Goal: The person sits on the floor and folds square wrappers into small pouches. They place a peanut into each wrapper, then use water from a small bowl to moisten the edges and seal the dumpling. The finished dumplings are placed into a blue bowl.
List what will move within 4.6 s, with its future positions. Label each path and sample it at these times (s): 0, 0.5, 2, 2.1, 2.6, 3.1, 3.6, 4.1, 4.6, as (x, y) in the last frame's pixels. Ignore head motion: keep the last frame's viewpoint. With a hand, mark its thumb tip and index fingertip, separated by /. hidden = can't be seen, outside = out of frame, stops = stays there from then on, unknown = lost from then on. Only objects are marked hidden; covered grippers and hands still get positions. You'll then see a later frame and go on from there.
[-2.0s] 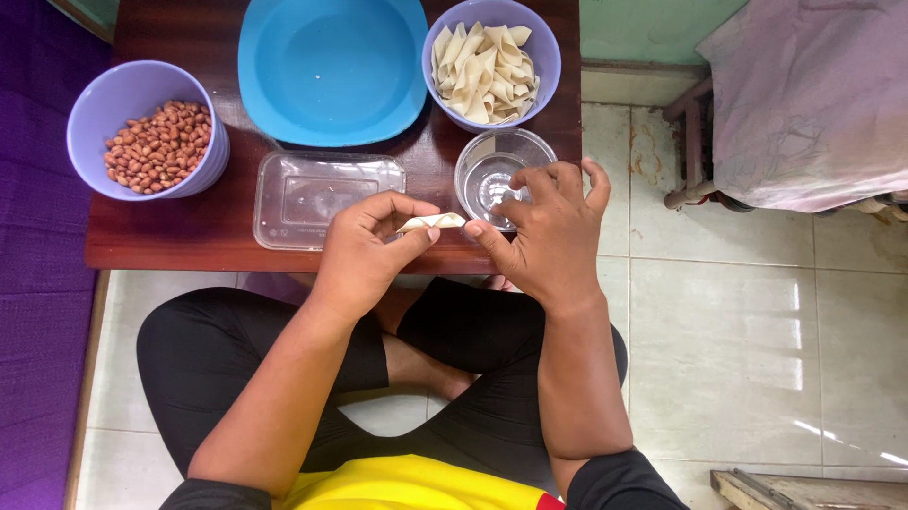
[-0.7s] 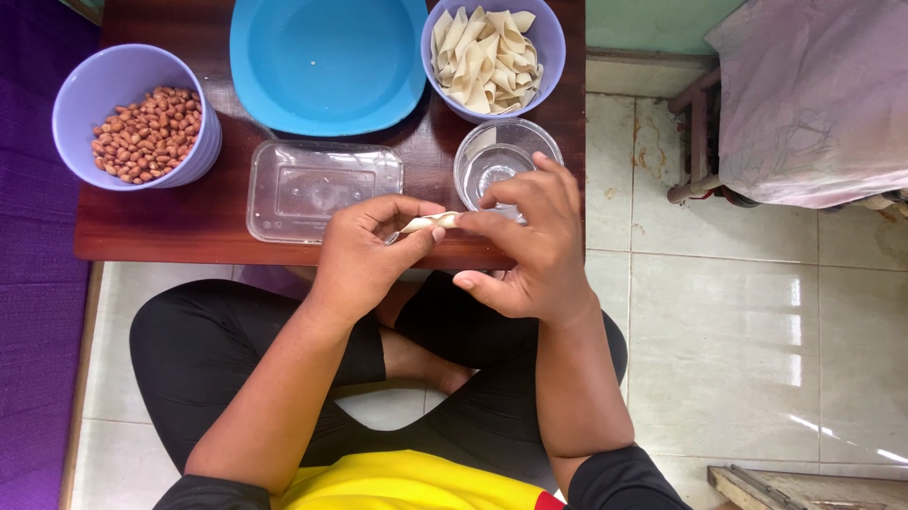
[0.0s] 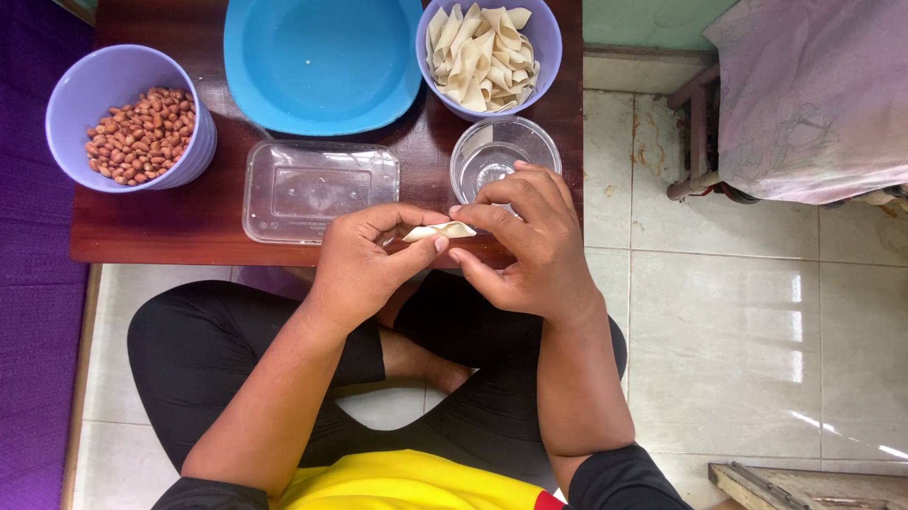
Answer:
left hand: (439, 246)/(440, 222) (444, 249)/(443, 230) (450, 258)/(448, 235) (450, 258)/(449, 235) (454, 249)/(453, 233) (452, 250)/(449, 239) stops
right hand: (445, 248)/(450, 215) (450, 237)/(446, 227) (449, 237)/(451, 233) (450, 235)/(453, 232) (451, 229)/(449, 230) (453, 230)/(450, 234) stops

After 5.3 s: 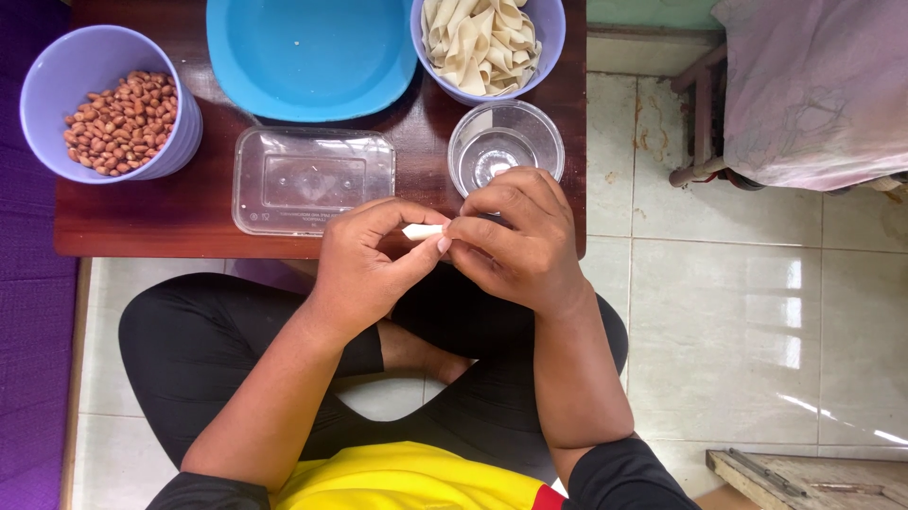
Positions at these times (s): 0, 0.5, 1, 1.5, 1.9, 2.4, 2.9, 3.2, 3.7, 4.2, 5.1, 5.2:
left hand: (447, 242)/(444, 230) (447, 243)/(444, 231) (443, 241)/(442, 228) (458, 249)/(452, 203) (455, 245)/(446, 195) (443, 241)/(429, 192) (441, 244)/(430, 212) (441, 246)/(434, 220) (446, 247)/(438, 220) (441, 242)/(429, 215) (445, 247)/(427, 227) (444, 245)/(426, 227)
right hand: (448, 217)/(448, 231) (447, 218)/(447, 232) (445, 219)/(445, 218) (450, 214)/(448, 225) (453, 213)/(448, 224) (438, 229)/(444, 210) (441, 231)/(446, 212) (443, 231)/(450, 210) (461, 217)/(460, 202) (448, 254)/(449, 222) (442, 233)/(452, 233) (440, 233)/(451, 233)

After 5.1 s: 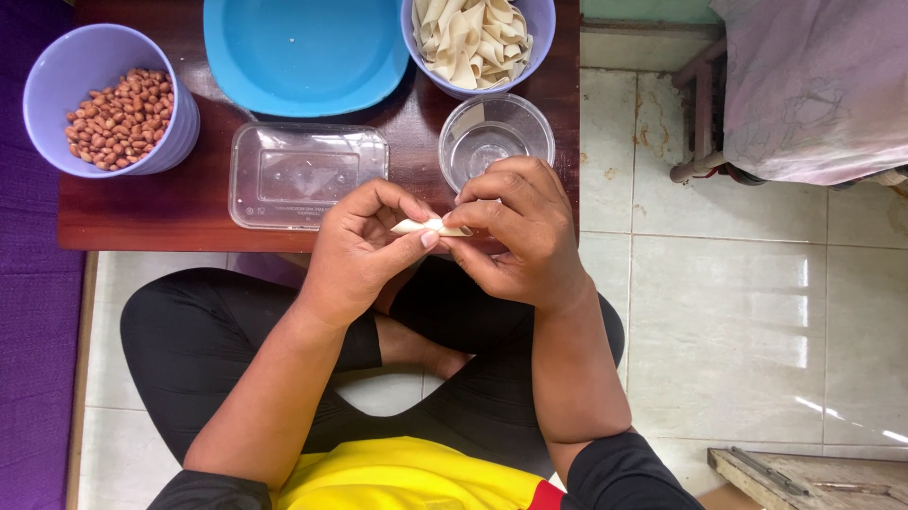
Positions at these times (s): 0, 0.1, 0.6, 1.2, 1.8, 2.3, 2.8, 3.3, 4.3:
left hand: (440, 240)/(422, 219) (439, 238)/(421, 220) (441, 242)/(430, 218) (448, 242)/(441, 217) (444, 239)/(438, 220) (454, 247)/(444, 203) (454, 245)/(441, 203) (452, 242)/(438, 200) (441, 236)/(431, 200)

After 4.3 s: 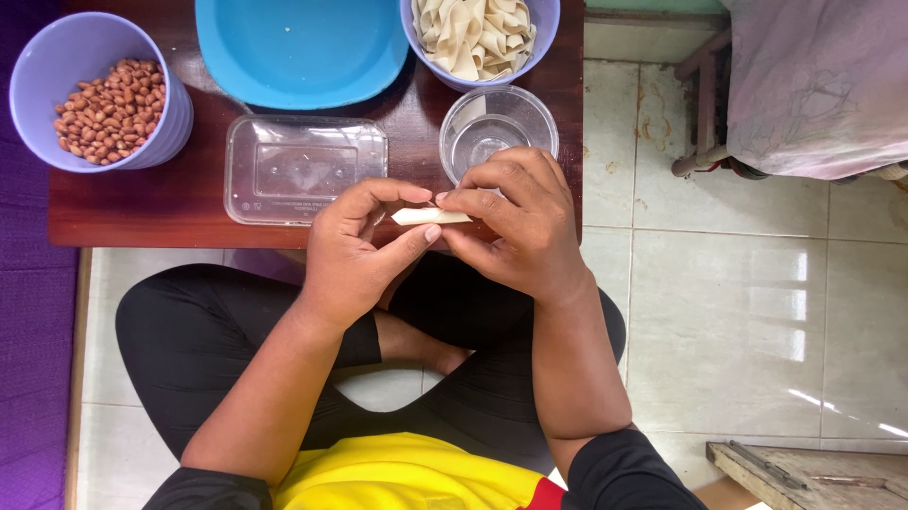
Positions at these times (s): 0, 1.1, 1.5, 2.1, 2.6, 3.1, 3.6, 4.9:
rolled cream dough wrapper: (431, 215) (433, 222) (435, 221) (436, 210) (350, 148) (286, 62) (278, 50) (223, 149)
left hand: (440, 232)/(429, 196) (444, 239)/(435, 216) (444, 238)/(435, 215) (426, 236)/(411, 181) (284, 109)/(290, 68) (264, 107)/(265, 21) (259, 105)/(260, 21) (239, 160)/(197, 86)
right hand: (436, 210)/(437, 203) (440, 212)/(446, 221) (443, 208)/(442, 213) (431, 208)/(444, 203) (348, 153)/(354, 142) (295, 75)/(292, 56) (286, 61)/(286, 55) (263, 158)/(288, 123)

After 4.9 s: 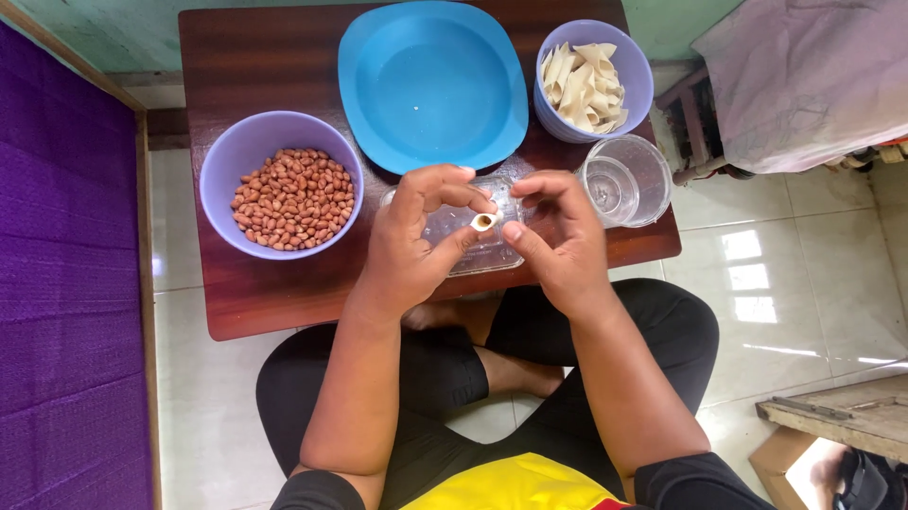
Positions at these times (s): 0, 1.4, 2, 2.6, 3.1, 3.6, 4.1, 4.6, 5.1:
rolled cream dough wrapper: (484, 221) (504, 244) (491, 232) (493, 231) (490, 221) (499, 230) (503, 241) stops
left hand: (490, 228)/(469, 173) (498, 246)/(501, 189) (493, 240)/(495, 184) (498, 243)/(473, 183) (502, 232)/(473, 169) (499, 221)/(492, 172) (497, 232)/(484, 166) (495, 232)/(496, 169) (496, 236)/(495, 172)
right hand: (503, 224)/(516, 191) (491, 249)/(499, 241) (514, 237)/(522, 223) (512, 239)/(525, 227) (502, 226)/(511, 216) (494, 235)/(503, 211) (493, 245)/(501, 228) stops

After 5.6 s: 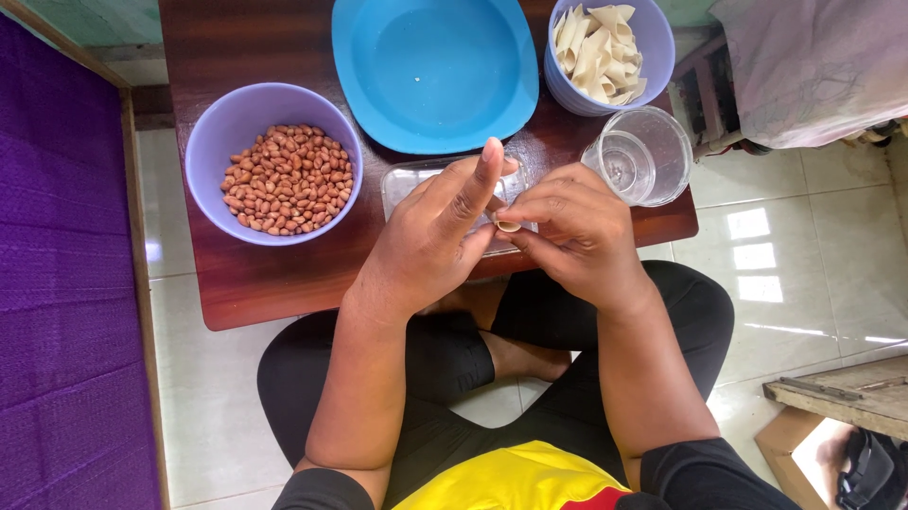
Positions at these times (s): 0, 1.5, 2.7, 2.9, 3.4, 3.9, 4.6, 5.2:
rolled cream dough wrapper: (508, 224) (476, 188) (443, 95) (443, 96) (438, 101) (438, 99) (438, 99) (444, 104)
left hand: (496, 221)/(499, 147) (474, 201)/(454, 98) (436, 136)/(428, 84) (441, 137)/(429, 90) (443, 136)/(432, 104) (445, 136)/(433, 105) (449, 142)/(430, 102) (448, 154)/(429, 99)
right hand: (498, 227)/(502, 217) (495, 207)/(489, 174) (452, 99)/(447, 87) (453, 101)/(448, 90) (453, 102)/(448, 96) (449, 93)/(448, 96) (451, 93)/(445, 96) (460, 88)/(445, 86)

